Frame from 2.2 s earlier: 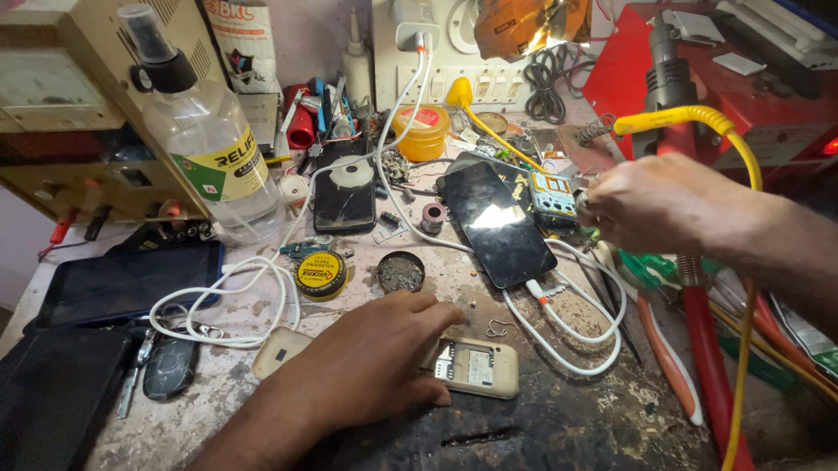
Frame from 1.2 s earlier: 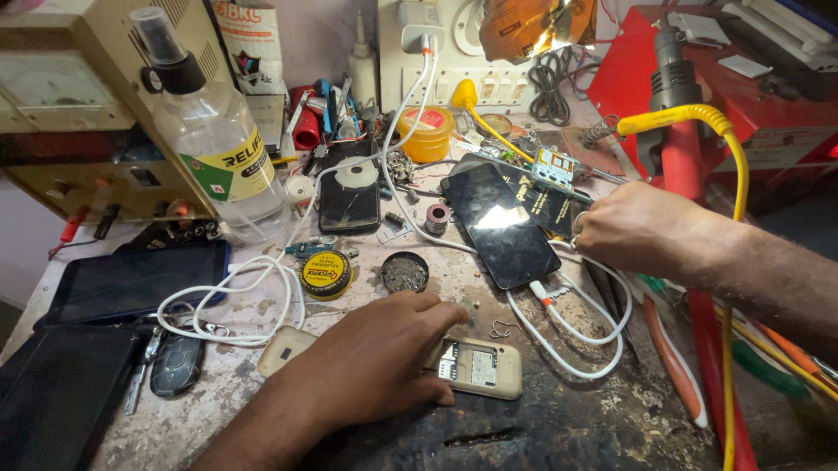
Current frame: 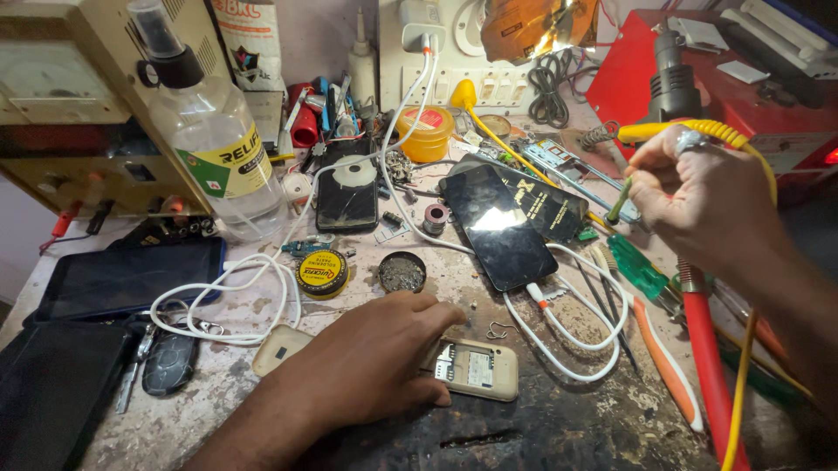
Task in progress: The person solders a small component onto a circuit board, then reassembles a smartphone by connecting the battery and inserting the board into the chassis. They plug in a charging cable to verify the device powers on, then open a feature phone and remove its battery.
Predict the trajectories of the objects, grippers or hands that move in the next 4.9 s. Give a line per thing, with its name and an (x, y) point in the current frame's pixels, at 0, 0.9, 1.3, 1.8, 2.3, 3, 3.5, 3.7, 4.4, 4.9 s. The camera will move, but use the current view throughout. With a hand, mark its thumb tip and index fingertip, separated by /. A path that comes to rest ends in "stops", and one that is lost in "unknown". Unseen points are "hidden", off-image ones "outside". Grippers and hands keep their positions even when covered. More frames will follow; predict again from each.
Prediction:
beige feature phone: (469, 368) (469, 367) (459, 350) (448, 362) (436, 362) (463, 362) (442, 362) (442, 362) (442, 362) (452, 330)
slim green precision screwdriver: (619, 200) hidden hidden hidden hidden (535, 256) (510, 255) (536, 270) (548, 245) (514, 248)
left hand: (439, 402)/(458, 323) (443, 400)/(459, 320) (444, 393)/(452, 321) (433, 405)/(440, 324) (332, 436)/(346, 365) (454, 405)/(448, 333) (465, 309)/(459, 312) (488, 325)/(473, 325) (400, 435)/(381, 345) (434, 344)/(463, 278)
right hand: (640, 176)/(643, 162) (598, 199)/(605, 203) (602, 249)/(576, 199) (554, 367)/(553, 352) (465, 399)/(470, 316) (532, 274)/(523, 257) (519, 271)/(546, 191) (510, 303)/(576, 194) (531, 274)/(579, 182) (509, 294)/(534, 189)

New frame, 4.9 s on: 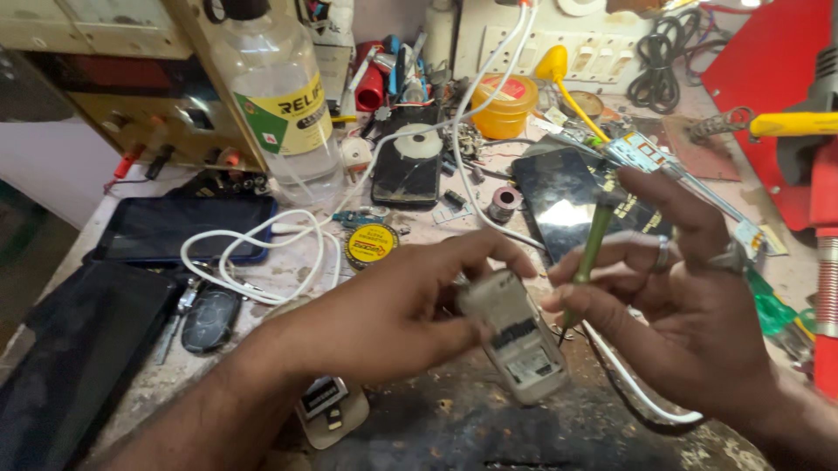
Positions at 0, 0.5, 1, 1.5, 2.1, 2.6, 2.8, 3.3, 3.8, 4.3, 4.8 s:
beige feature phone: (513, 335) (474, 366) (490, 366) (491, 366) (492, 367) (490, 366) (493, 365) (486, 368) (484, 362) (484, 364) (466, 360)
slim green precision screwdriver: (592, 249) (594, 262) (563, 292) (565, 300) (582, 309) (562, 315) (565, 304) (542, 320) (550, 299) (543, 301) (560, 299)
left hand: (486, 344)/(527, 274) (493, 339)/(507, 324) (501, 429)/(488, 333) (495, 426)/(485, 345) (493, 425)/(493, 338) (499, 419)/(492, 340) (498, 415)/(490, 338) (486, 422)/(483, 346) (500, 424)/(498, 340) (492, 425)/(498, 336) (454, 416)/(456, 325)
right hand: (577, 300)/(629, 181) (582, 301)/(637, 210) (568, 316)/(601, 248) (546, 335)/(600, 268) (568, 335)/(616, 274) (543, 356)/(599, 286) (538, 340)/(604, 277) (528, 349)/(570, 303) (546, 338)/(575, 273) (535, 332)/(568, 267) (553, 328)/(589, 256)

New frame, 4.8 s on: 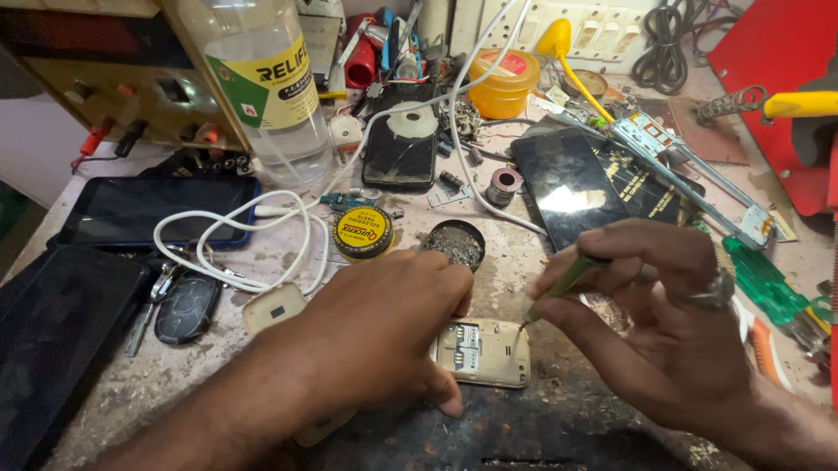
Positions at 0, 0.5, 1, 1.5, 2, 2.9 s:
beige feature phone: (462, 351) (464, 349) (461, 334) stops
slim green precision screwdriver: (560, 287) (568, 277) (558, 308) (555, 313) (553, 311) (555, 305)
left hand: (448, 408)/(452, 314) (438, 398)/(445, 318) (439, 385)/(445, 306) stops
right hand: (552, 317)/(593, 241) (570, 312)/(616, 223) (560, 347)/(594, 263) (557, 345)/(592, 266) (565, 331)/(588, 267) (545, 351)/(566, 271)

